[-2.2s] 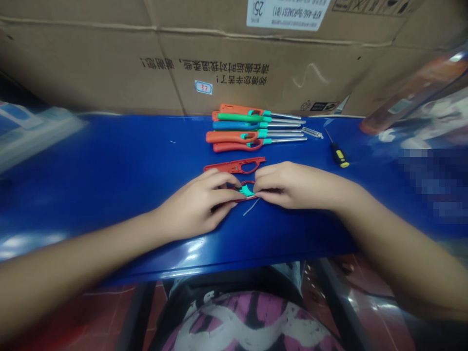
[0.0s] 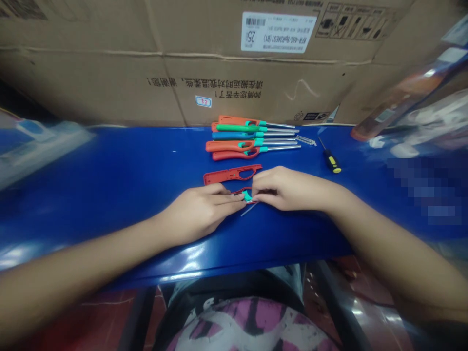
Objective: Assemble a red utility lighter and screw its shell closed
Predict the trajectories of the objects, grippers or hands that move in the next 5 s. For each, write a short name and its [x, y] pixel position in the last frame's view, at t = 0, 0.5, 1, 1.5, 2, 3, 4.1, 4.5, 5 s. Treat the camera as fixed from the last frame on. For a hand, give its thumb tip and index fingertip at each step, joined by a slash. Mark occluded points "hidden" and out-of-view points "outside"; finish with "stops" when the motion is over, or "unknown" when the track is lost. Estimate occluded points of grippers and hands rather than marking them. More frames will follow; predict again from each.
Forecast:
red utility lighter body with metal nozzle: [246, 197] [247, 195] [250, 194] [248, 195] [248, 195] [238, 190] stops
clear lighter fuel tank: [306, 140] [304, 143] [303, 144] [283, 155] [238, 179] [210, 174] [218, 177] stops
left hand: [233, 212]/[250, 206] [230, 211]/[247, 205] [229, 209]/[248, 205] [236, 195]/[235, 161] [230, 185]/[234, 170] [225, 183]/[231, 179] [224, 188]/[225, 183] stops
right hand: [256, 199]/[258, 206] [298, 143]/[292, 130] [303, 146]/[301, 146] [251, 175]/[243, 175] [246, 194]/[244, 180] [247, 195]/[250, 199] [247, 193]/[250, 197] [246, 192]/[249, 197] [246, 189]/[248, 196]

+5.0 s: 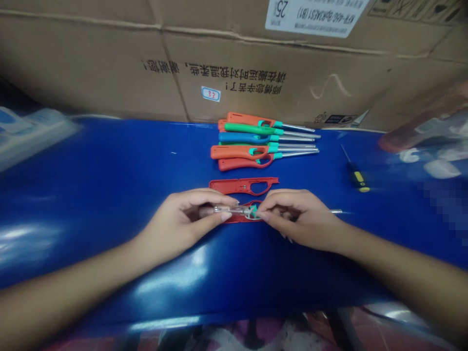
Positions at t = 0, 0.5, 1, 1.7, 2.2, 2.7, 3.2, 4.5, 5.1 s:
red utility lighter body with metal nozzle: [252, 213] [251, 212] [252, 209] [252, 208] [252, 207] [251, 201] stops
left hand: [232, 215]/[236, 205] [232, 214]/[238, 205] [234, 213]/[238, 205] [235, 216]/[241, 206] [238, 218]/[242, 206] [226, 214]/[240, 204] [226, 207]/[237, 195] [223, 220]/[246, 205] [226, 222]/[245, 206]
right hand: [260, 215]/[260, 221] [257, 212]/[258, 217] [258, 213]/[258, 218] [259, 212]/[258, 219] [258, 213]/[257, 220] [266, 210]/[254, 206] [263, 214]/[252, 194] [267, 211]/[254, 205] [267, 210]/[254, 204]

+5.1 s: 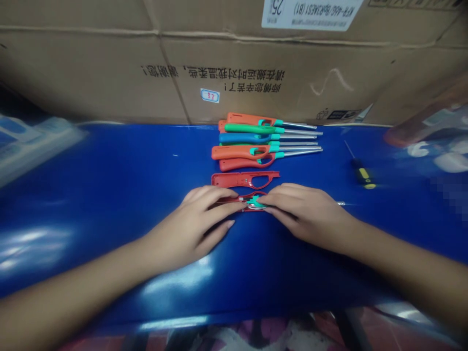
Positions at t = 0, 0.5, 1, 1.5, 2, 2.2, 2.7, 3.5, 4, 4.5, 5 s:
left hand: [228, 222]/[247, 207] [228, 224]/[246, 208] [226, 221]/[251, 212] [225, 222]/[254, 214] [224, 222]/[257, 214] [225, 221]/[258, 212] [223, 223]/[260, 216] [223, 223]/[257, 217] [223, 222]/[256, 217] stops
right hand: [269, 210]/[256, 204] [270, 208]/[262, 205] [275, 208]/[269, 213] [274, 210]/[272, 216] [276, 211]/[271, 213] [284, 210]/[276, 215] [273, 209]/[273, 213] [275, 208]/[278, 211] [277, 209]/[278, 213] [277, 210]/[279, 213] [278, 195]/[262, 189]

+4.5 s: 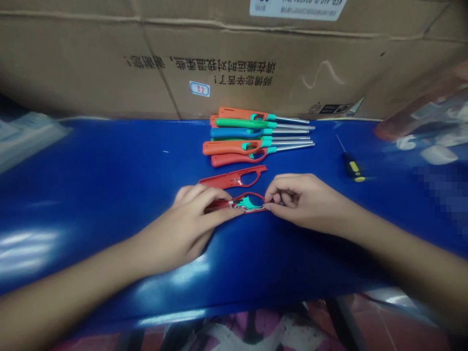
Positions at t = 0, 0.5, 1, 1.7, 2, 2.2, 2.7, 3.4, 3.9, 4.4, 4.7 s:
red utility lighter body with metal nozzle: [247, 203] [246, 204] [247, 206] [246, 211] [246, 210] [245, 209] [243, 209] [240, 209] [239, 206] [243, 212] [244, 212]
red lighter shell half: [233, 178] [233, 179] [244, 175] [239, 199] [238, 205] [237, 205] [235, 207] [234, 208] [233, 205] [236, 210] [236, 211]
left hand: [216, 219]/[248, 211] [216, 218]/[245, 210] [211, 204]/[230, 182] [213, 213]/[227, 195] [212, 219]/[225, 201] [212, 221]/[224, 202] [213, 219]/[225, 203] [217, 224]/[225, 204] [217, 223]/[225, 209] [224, 224]/[231, 212] [227, 229]/[232, 220]
right hand: [269, 205]/[271, 208] [269, 190]/[254, 185] [273, 178]/[273, 178] [261, 199]/[252, 179] [258, 218]/[249, 195] [257, 215]/[249, 197] [254, 217]/[246, 199] [257, 214]/[247, 201] [260, 209]/[257, 202] [254, 216]/[250, 206] [253, 217]/[250, 203]

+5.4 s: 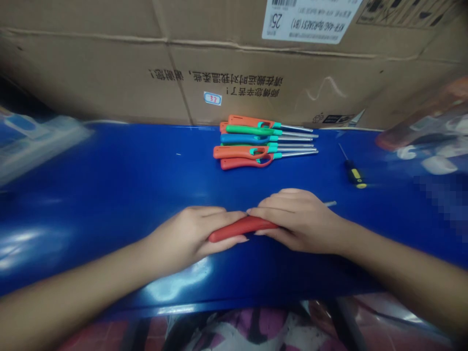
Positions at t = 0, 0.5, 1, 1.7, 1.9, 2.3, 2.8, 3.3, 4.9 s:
red utility lighter body with metal nozzle: [253, 224] [257, 218] [256, 210] [244, 195] [242, 193] [250, 207] [248, 212] [247, 208] [257, 198]
red lighter shell half: [246, 226] [248, 220] [244, 213] [234, 197] [233, 196] [237, 211] [234, 215] [233, 211] hidden
black and yellow screwdriver: [352, 172] [352, 172] [352, 172] [352, 172] [352, 172] [352, 172] [352, 172] [352, 172] [354, 127]
left hand: [239, 242]/[252, 222] [238, 234]/[250, 217] [233, 223]/[242, 208] [222, 210]/[231, 195] [220, 209]/[229, 193] [229, 224]/[236, 215] [232, 228]/[229, 229] [234, 218]/[220, 233] [218, 206]/[225, 191]
right hand: [261, 232]/[250, 217] [272, 220]/[263, 213] [279, 208]/[279, 207] [294, 190]/[291, 179] [296, 183]/[294, 183] [276, 206]/[270, 200] [276, 212]/[268, 210] [274, 210]/[267, 207] [348, 135]/[349, 123]

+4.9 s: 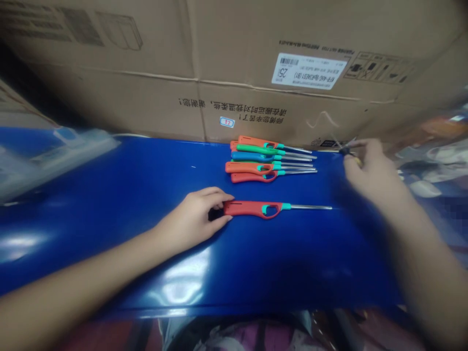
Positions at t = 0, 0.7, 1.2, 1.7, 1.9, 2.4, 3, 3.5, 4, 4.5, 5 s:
red utility lighter body with metal nozzle: [265, 209] [248, 215] [262, 217] [278, 224] [277, 223] [276, 222] [276, 221] [272, 223] [268, 223] [273, 224] [268, 225]
black and yellow screwdriver: [347, 152] [212, 180] [216, 167] [283, 185] [278, 189] [272, 190] [277, 191] [288, 203] [287, 201] [297, 202] [289, 212]
small silver screw: [193, 167] [193, 167] [192, 172] [251, 209] [245, 217] [243, 221] [245, 225] [248, 235] [249, 241] [250, 232] [249, 232]
left hand: [230, 214]/[236, 202] [233, 229]/[242, 215] [236, 235]/[244, 218] [252, 246]/[256, 220] [249, 233]/[251, 211] [245, 225]/[248, 225] [247, 228]/[248, 231] [248, 239]/[251, 241] [251, 246]/[256, 249] [252, 247]/[260, 224] [252, 247]/[262, 224]
right hand: [341, 159]/[342, 149] [220, 184]/[214, 178] [227, 168]/[229, 167] [296, 162]/[292, 175] [289, 168]/[283, 180] [284, 172]/[279, 183] [286, 177]/[286, 183] [301, 206]/[290, 194] [280, 218]/[308, 179] [287, 213]/[324, 175] [278, 219]/[304, 190]

